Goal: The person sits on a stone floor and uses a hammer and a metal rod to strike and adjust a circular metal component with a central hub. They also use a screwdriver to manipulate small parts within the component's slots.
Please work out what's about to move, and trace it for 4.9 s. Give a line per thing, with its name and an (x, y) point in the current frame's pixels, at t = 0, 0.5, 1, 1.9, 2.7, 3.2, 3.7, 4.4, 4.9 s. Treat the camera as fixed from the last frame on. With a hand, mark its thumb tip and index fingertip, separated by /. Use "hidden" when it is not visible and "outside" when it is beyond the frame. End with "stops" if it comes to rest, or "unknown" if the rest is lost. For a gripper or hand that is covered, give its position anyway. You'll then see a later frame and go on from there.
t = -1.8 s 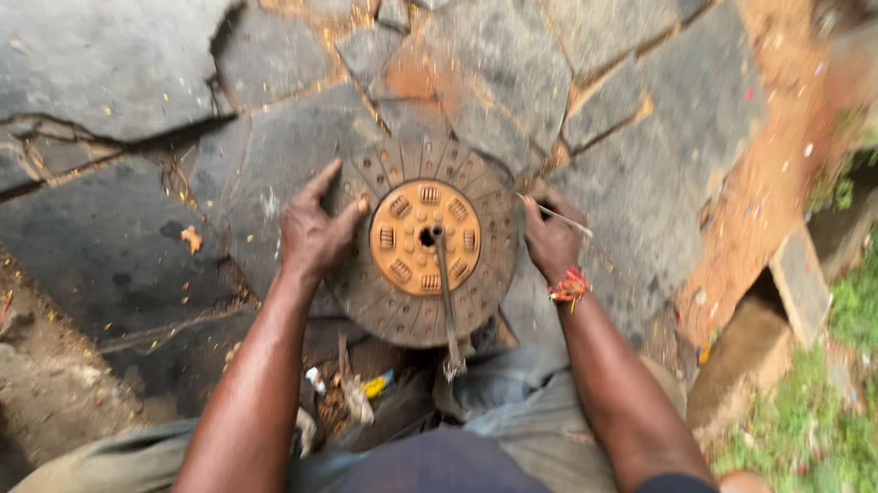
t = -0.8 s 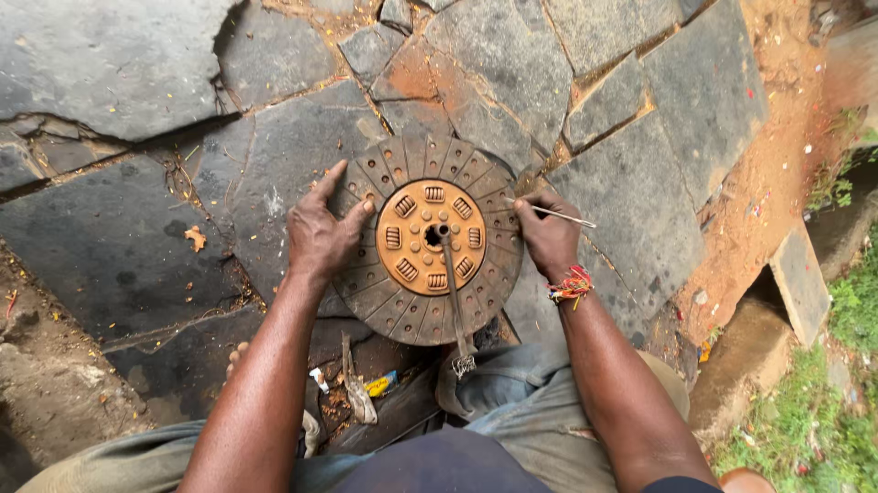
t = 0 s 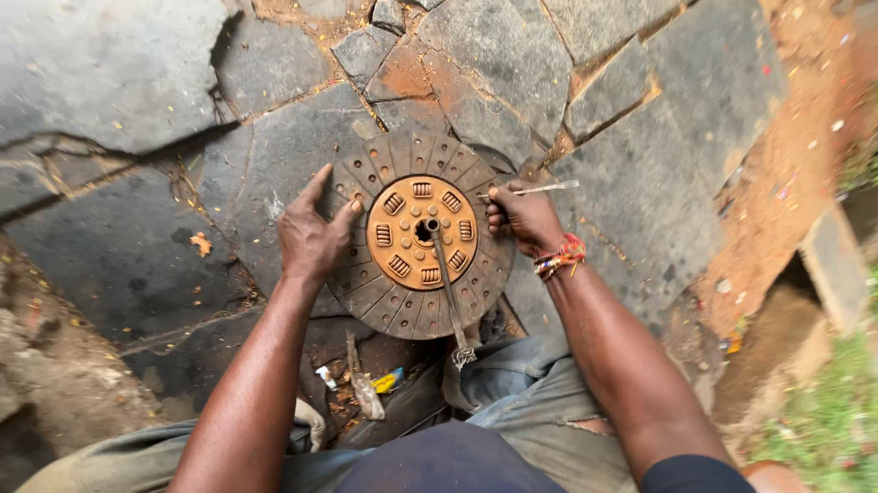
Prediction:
round clutch disc with orange hub: (421, 233) (431, 217) (437, 222) (439, 220) (432, 224) (437, 227) (435, 231) (440, 229) (459, 223)
thin metal screwdriver: (531, 190) (470, 202) (433, 120) (437, 128) (416, 139) (418, 122) (438, 133) (404, 115) (438, 170)
metal rod with knobbed end: (447, 290) (475, 277) (499, 265) (498, 265) (491, 260) (496, 259) (497, 255) (504, 246) (524, 243)
left hand: (357, 206)/(325, 164) (430, 217)/(442, 171) (440, 148)/(442, 138) (454, 155)/(453, 160) (428, 157)/(427, 156) (437, 152)/(431, 154) (448, 152)/(441, 151) (423, 141)/(417, 145) (434, 197)/(434, 186)
right hand: (491, 193)/(490, 202) (451, 191)/(453, 188) (379, 279)/(402, 214) (386, 291)/(398, 216) (386, 301)/(394, 222) (394, 301)/(401, 225) (397, 309)/(396, 229) (404, 292)/(407, 231) (447, 202)/(460, 176)

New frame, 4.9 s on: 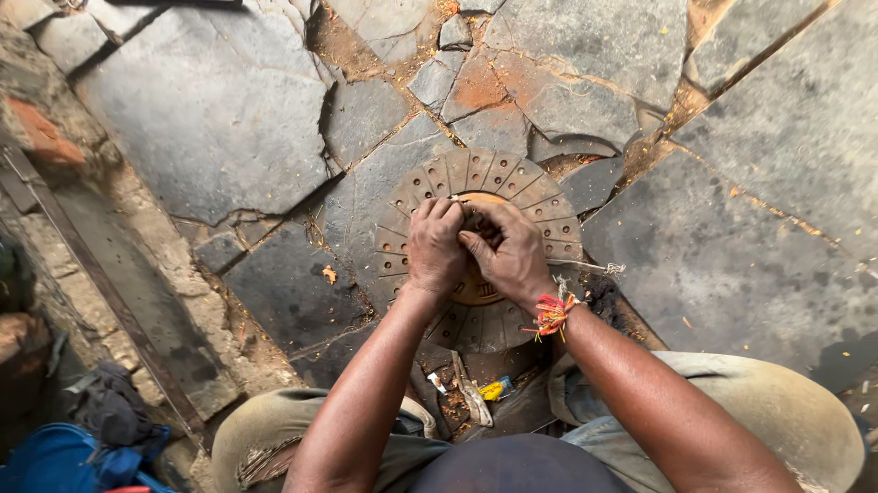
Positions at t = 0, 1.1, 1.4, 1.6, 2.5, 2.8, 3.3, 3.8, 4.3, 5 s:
thin metal screwdriver: (458, 201) (524, 183) (520, 175) (529, 162) (478, 169) (489, 165) (493, 181) (495, 171) (496, 176) (489, 167)
metal rod with knobbed end: (557, 262) hidden hidden (539, 254) (536, 247) (537, 245) (534, 248) (536, 246) stops
left hand: (467, 225)/(465, 214) (518, 257)/(473, 198) (522, 254)/(475, 196) (520, 253)/(473, 194) (520, 254)/(483, 211) (519, 252)/(477, 201) (519, 253)/(477, 201) (519, 251)/(479, 198) (519, 255)/(482, 202) (519, 251)/(484, 209)
right hand: (461, 233)/(475, 204) (493, 179)/(492, 175) (486, 172)/(491, 169) (488, 171)/(493, 170) (452, 175)/(461, 174) (457, 176)/(464, 174) (463, 179)/(471, 181) (461, 177)/(469, 179) stops

